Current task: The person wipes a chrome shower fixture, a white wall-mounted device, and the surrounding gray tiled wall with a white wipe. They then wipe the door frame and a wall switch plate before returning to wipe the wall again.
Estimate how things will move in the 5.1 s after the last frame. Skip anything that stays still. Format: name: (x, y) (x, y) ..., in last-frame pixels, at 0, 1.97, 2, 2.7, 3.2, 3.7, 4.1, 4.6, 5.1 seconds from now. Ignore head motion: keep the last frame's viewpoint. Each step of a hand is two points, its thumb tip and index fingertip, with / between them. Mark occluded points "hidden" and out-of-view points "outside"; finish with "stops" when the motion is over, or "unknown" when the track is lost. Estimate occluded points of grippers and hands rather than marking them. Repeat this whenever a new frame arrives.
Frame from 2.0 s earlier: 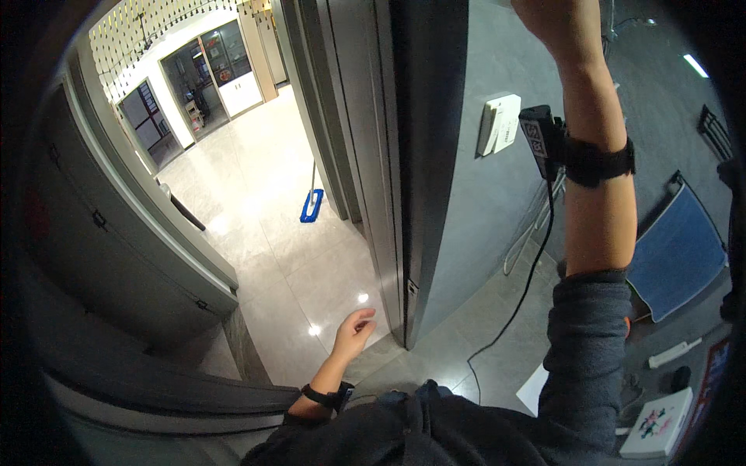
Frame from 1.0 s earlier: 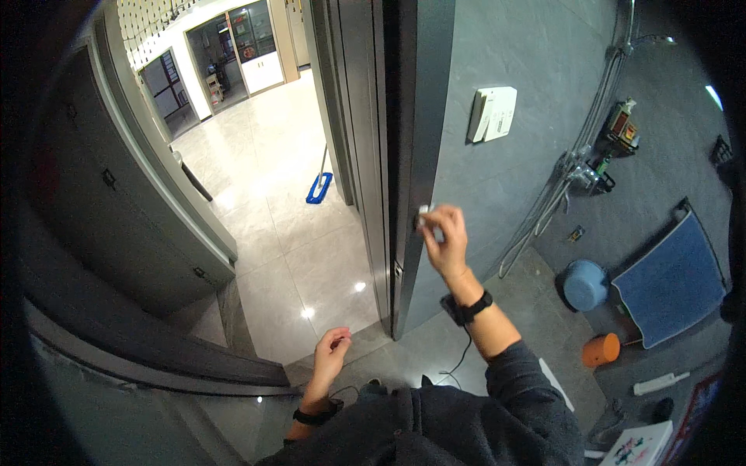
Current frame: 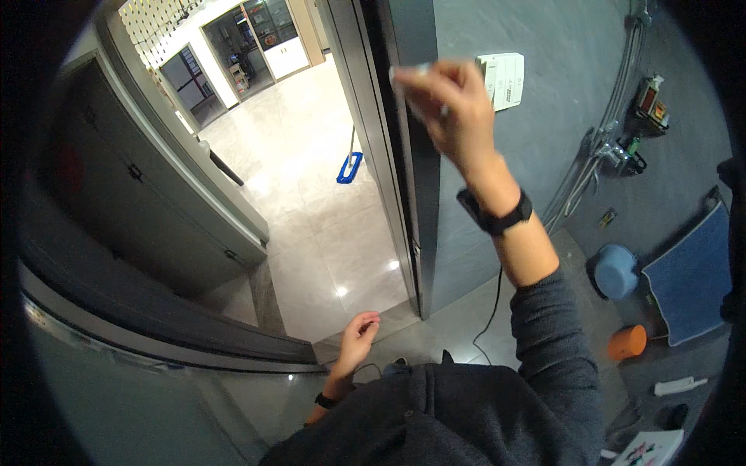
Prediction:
crumpled white wipe: (410, 77) (407, 134) (408, 135) (416, 148) (408, 97) (410, 88) (412, 78) (420, 208) (423, 132)
left hand: (376, 324)/(376, 314) (391, 328)/(393, 320) (391, 328)/(393, 319) (391, 327)/(392, 318) (392, 328)/(394, 317) (394, 324)/(396, 314) (396, 324)/(398, 314) (390, 332)/(392, 321) (381, 339)/(383, 328)
right hand: (411, 98)/(401, 82) (404, 135)/(411, 110) (404, 136)/(411, 111) (413, 154)/(415, 145) (411, 98)/(397, 67) (412, 89)/(408, 50) (410, 88)/(409, 50) (421, 213)/(409, 202) (430, 131)/(435, 120)

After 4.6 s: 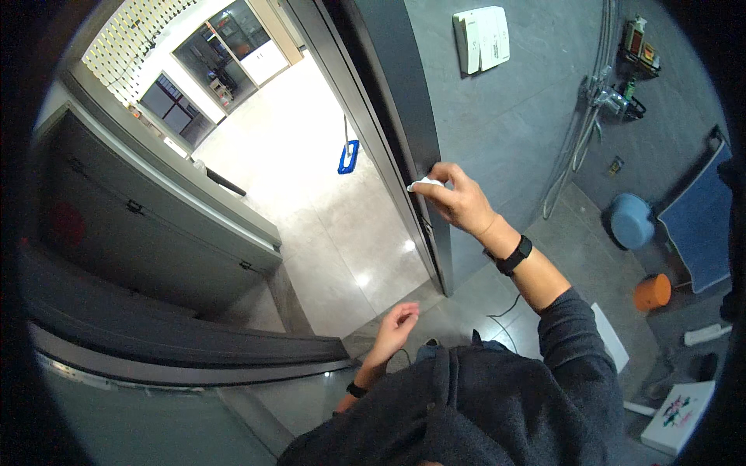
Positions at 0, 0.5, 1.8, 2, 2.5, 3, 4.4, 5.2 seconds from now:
crumpled white wipe: (424, 185) (412, 105) (426, 226) (343, 83) (382, 74) (395, 87) (443, 244) (443, 224)
left hand: (415, 318)/(416, 306) (407, 326)/(408, 315) (422, 230)/(420, 211) (352, 108)/(351, 90) (389, 94)/(380, 95) (397, 115)/(394, 114) (435, 246)/(438, 240) (386, 309)/(388, 303)
right hand: (426, 190)/(411, 181) (419, 103)/(422, 91) (446, 249)/(448, 211) (493, 251)/(494, 227) (553, 346)/(554, 341) (561, 349)/(562, 349) (451, 247)/(442, 224) (448, 223)/(449, 212)

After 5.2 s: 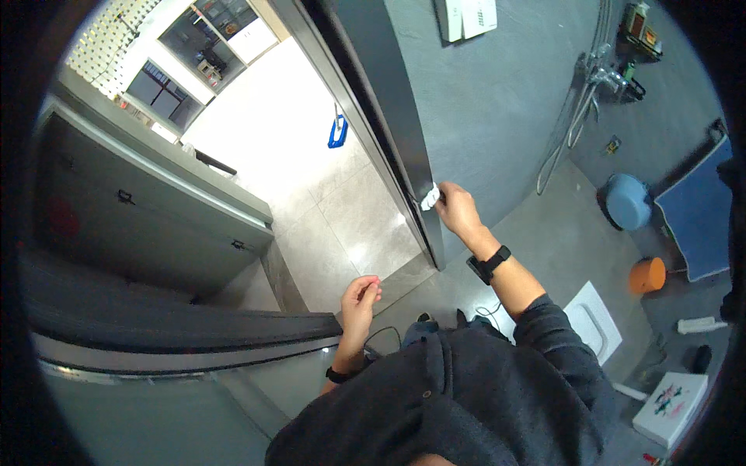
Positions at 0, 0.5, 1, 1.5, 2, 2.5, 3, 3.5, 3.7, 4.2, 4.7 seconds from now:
crumpled white wipe: (430, 198) (396, 105) (440, 166) (429, 15) (426, 35) (424, 50) (443, 132) (440, 143) (454, 79) (497, 89) (461, 219)
left hand: (373, 286)/(375, 280) (379, 274)/(381, 269) (383, 271)/(385, 267) (371, 275)/(374, 271) (373, 272)/(375, 269) (374, 274)/(375, 271) (378, 274)/(380, 270) (376, 273)/(379, 268) (372, 272)/(375, 268) (376, 264)/(379, 260) (426, 257)/(430, 251)
right hand: (436, 197)/(436, 186) (389, 117)/(410, 88) (436, 168)/(446, 160) (434, 38)/(433, 8) (433, 44)/(449, 35) (428, 69)/(437, 55) (441, 140)/(436, 124) (435, 148)/(433, 136) (459, 97)/(463, 89) (492, 88)/(497, 89) (455, 222)/(456, 214)

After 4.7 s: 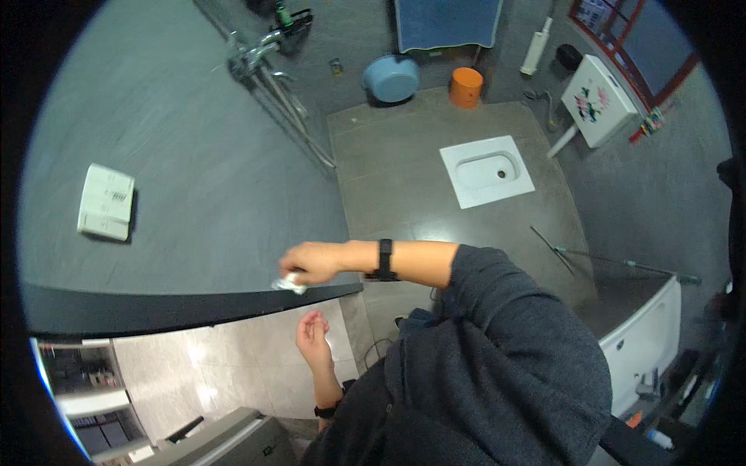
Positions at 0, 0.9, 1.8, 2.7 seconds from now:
crumpled white wipe: (289, 282) (596, 151) (628, 103) (625, 95)
blue towel: (448, 21) (448, 21) (448, 21) outside
left hand: (321, 318)/(317, 311) (479, 169)/(478, 162) (512, 47)/(511, 45) (470, 22)/(472, 23)
right hand: (296, 282)/(290, 276) (584, 177)/(588, 178) (624, 126)/(633, 128) (550, 100)/(559, 102)

